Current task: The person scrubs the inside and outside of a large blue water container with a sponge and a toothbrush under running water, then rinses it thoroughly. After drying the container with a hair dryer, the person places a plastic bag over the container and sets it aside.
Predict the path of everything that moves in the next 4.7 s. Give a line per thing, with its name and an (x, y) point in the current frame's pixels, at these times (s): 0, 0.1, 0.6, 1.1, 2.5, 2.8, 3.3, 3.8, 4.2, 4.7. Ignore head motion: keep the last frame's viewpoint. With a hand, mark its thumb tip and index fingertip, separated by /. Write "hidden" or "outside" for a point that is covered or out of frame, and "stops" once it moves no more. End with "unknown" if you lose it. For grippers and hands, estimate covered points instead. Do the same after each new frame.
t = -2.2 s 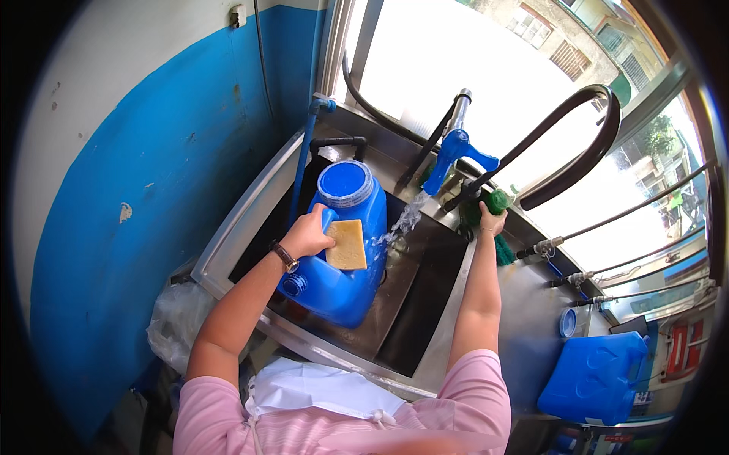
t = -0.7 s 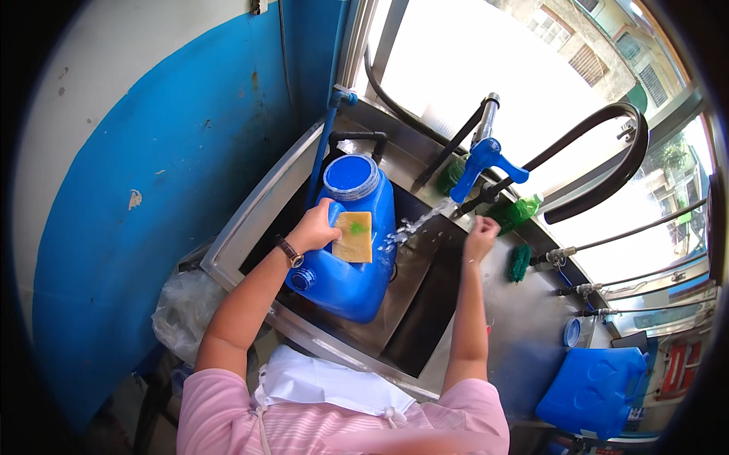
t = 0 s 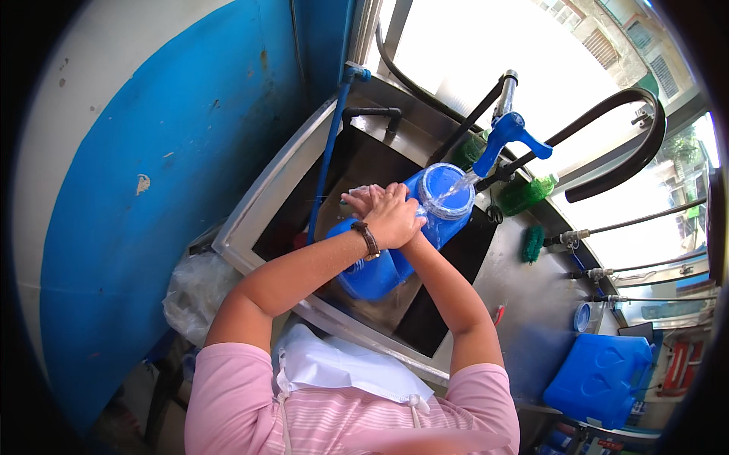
large blue water container: (399, 237) (382, 229) (348, 210) (351, 206) (376, 244) (365, 219) (356, 211) (358, 214) (361, 225) (359, 226)
yellow and green sponge: (386, 196) (388, 194) (398, 185) (391, 192) hidden (341, 246) (361, 227) (403, 170) (425, 197) hidden
round blue screw lid: (445, 190) (432, 176) (356, 140) (359, 142) (326, 260) (307, 220) (296, 224) (306, 230) (294, 223) (288, 227)
left hand: (419, 220)/(407, 206) (401, 200)/(390, 185) (338, 168)/(325, 171) (340, 166)/(326, 167) (408, 209)/(411, 166) (364, 156)/(348, 157) (356, 158)/(341, 157) (371, 169)/(358, 164) (378, 208)/(370, 193) (374, 199)/(363, 185)
right hand: (367, 227)/(352, 203) (370, 232)/(359, 205) (397, 193)/(402, 183) (388, 208)/(402, 187) (365, 224)/(360, 213) (338, 266)/(335, 246) (355, 243)/(365, 219) (391, 188)/(402, 170) (430, 178)/(407, 178) (420, 246)/(411, 252)

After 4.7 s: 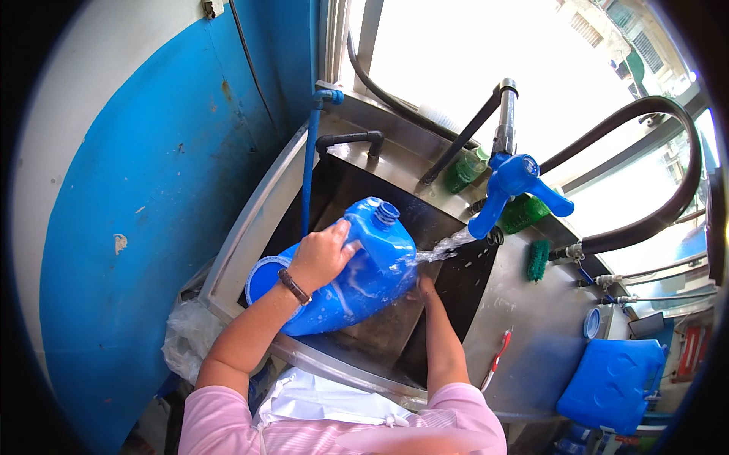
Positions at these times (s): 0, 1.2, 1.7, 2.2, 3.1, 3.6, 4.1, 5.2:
large blue water container: (345, 273) (356, 290) (336, 300) (339, 305) (338, 306) (338, 306) (340, 304) (357, 293)
yellow and green sponge: hidden (428, 270) (407, 289) (409, 285) (410, 293) (409, 287) (413, 309) (520, 317)
round blue screw lid: (269, 282) (381, 248) (312, 331) (307, 337) (318, 336) (318, 334) (330, 325) (428, 253)
left hand: (358, 242)/(345, 226) (330, 280)/(330, 258) (284, 319)/(274, 306) (283, 319)/(271, 307) (291, 319)/(274, 306) (292, 320)/(274, 303) (300, 313)/(283, 298) (388, 281)/(365, 271)
right hand: (418, 270)/(409, 277) (432, 266)/(428, 256) (414, 289)/(409, 279) (403, 279)/(405, 282) (411, 280)/(402, 282) (409, 281)/(409, 284) (419, 298)/(418, 298) (401, 229)/(419, 210)

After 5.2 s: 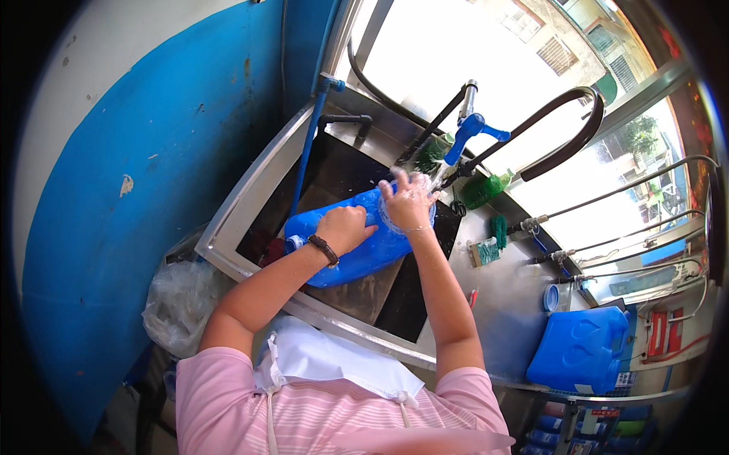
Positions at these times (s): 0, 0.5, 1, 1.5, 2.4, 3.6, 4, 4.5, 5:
large blue water container: (347, 241) (347, 236) (350, 237) (357, 241) (349, 240) (322, 223) (324, 223) (359, 232) (371, 247)
round blue screw lid: (407, 209) (401, 199) (396, 218) (411, 233) (397, 229) (374, 229) (375, 218) (494, 279) (515, 314)
left hand: (375, 229)/(355, 222) (367, 216)/(351, 205) (358, 225)/(345, 210) (374, 233)/(362, 220) (355, 229)/(344, 216) (309, 186)/(294, 188) (306, 186)/(292, 186) (368, 228)/(352, 211) (369, 253)/(367, 236)
right hand: (386, 188)/(400, 175) (374, 200)/(388, 168) (380, 240)/(373, 205) (383, 209)/(392, 209) (400, 258)/(375, 244) (398, 207)/(384, 213) (395, 218)/(380, 211) (503, 294)/(505, 292) (467, 291)/(478, 281)

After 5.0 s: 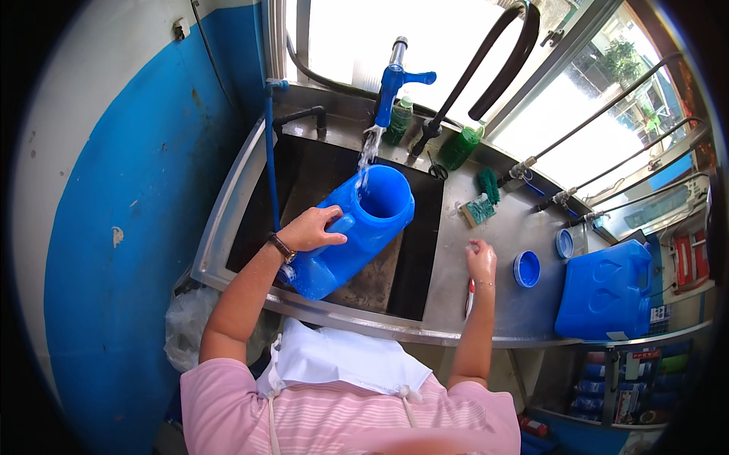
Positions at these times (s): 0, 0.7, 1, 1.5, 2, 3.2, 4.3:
large blue water container: (347, 233) (334, 219) (333, 219) (312, 222) (322, 230) (329, 223) (342, 220)
red and white toothbrush: (469, 296) (364, 204) (354, 201) (367, 189) (353, 186) (372, 175) (465, 230)
left hand: (345, 239)/(342, 223) (335, 202)/(323, 192) (335, 207)/(325, 198) (294, 209)/(291, 202) (319, 229)/(317, 215) (340, 216)/(331, 206) (355, 221)/(357, 205)
right hand: (469, 256)/(478, 243) (391, 233)/(384, 205) (391, 229)/(375, 206) (384, 212)/(381, 199) (388, 186)/(378, 182) (410, 151)/(413, 152) (479, 248)/(479, 242)

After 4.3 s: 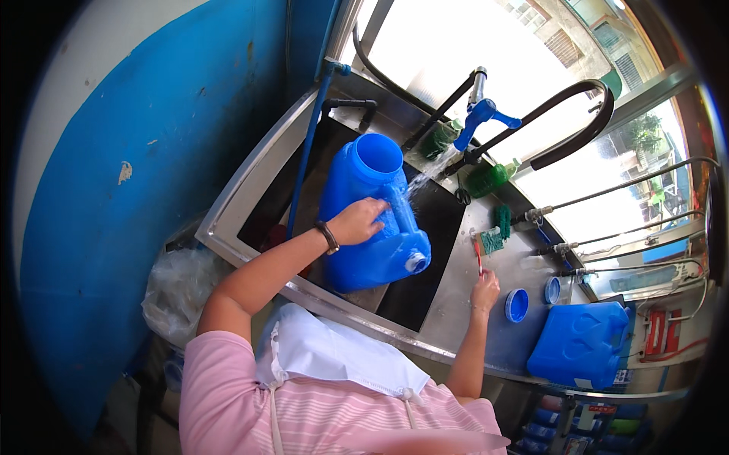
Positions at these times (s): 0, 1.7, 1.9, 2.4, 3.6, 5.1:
large blue water container: (370, 218) (340, 223) (338, 223) (340, 222) (374, 202) (399, 220)
red and white toothbrush: (478, 257) hidden hidden (476, 310) stops
left hand: (383, 224)/(389, 209) (367, 212)/(370, 197) (365, 212)/(367, 197) (368, 214)/(371, 200) (408, 183)/(421, 154) (318, 185)/(331, 189)
right hand: (482, 276)/(484, 270) (435, 172)/(409, 170) (432, 174)/(416, 163) (398, 186)/(412, 189) (442, 175)/(456, 174) (474, 267)/(452, 262)

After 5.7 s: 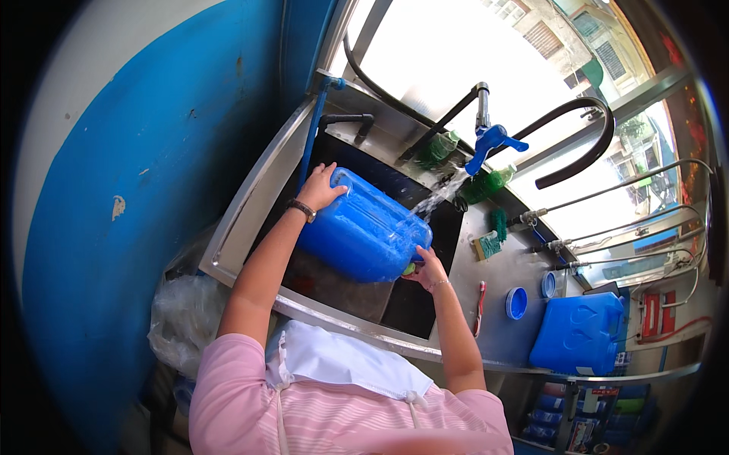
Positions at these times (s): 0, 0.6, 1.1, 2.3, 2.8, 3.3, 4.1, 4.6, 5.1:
large blue water container: (362, 227) (366, 215) (367, 212) (367, 218) (359, 218) (353, 213) (355, 211) stops
yellow and green sponge: (486, 245) (485, 249) (417, 251) (461, 246) (477, 251) stops
left hand: (344, 189)/(333, 162) (405, 255)/(409, 241) (398, 249)/(405, 234) (393, 257)/(402, 243) (403, 256)/(404, 243) (386, 258)/(404, 236) (384, 247)/(401, 229) (397, 250)/(411, 225) (388, 252)/(397, 238)
right hand: (417, 245)/(417, 242) (471, 252)/(484, 251) (412, 240)/(400, 235) (446, 244)/(458, 243) (391, 183)/(380, 185) (392, 223)/(394, 234) (406, 230)/(399, 241) (396, 170)/(383, 175) (407, 247)/(398, 250)

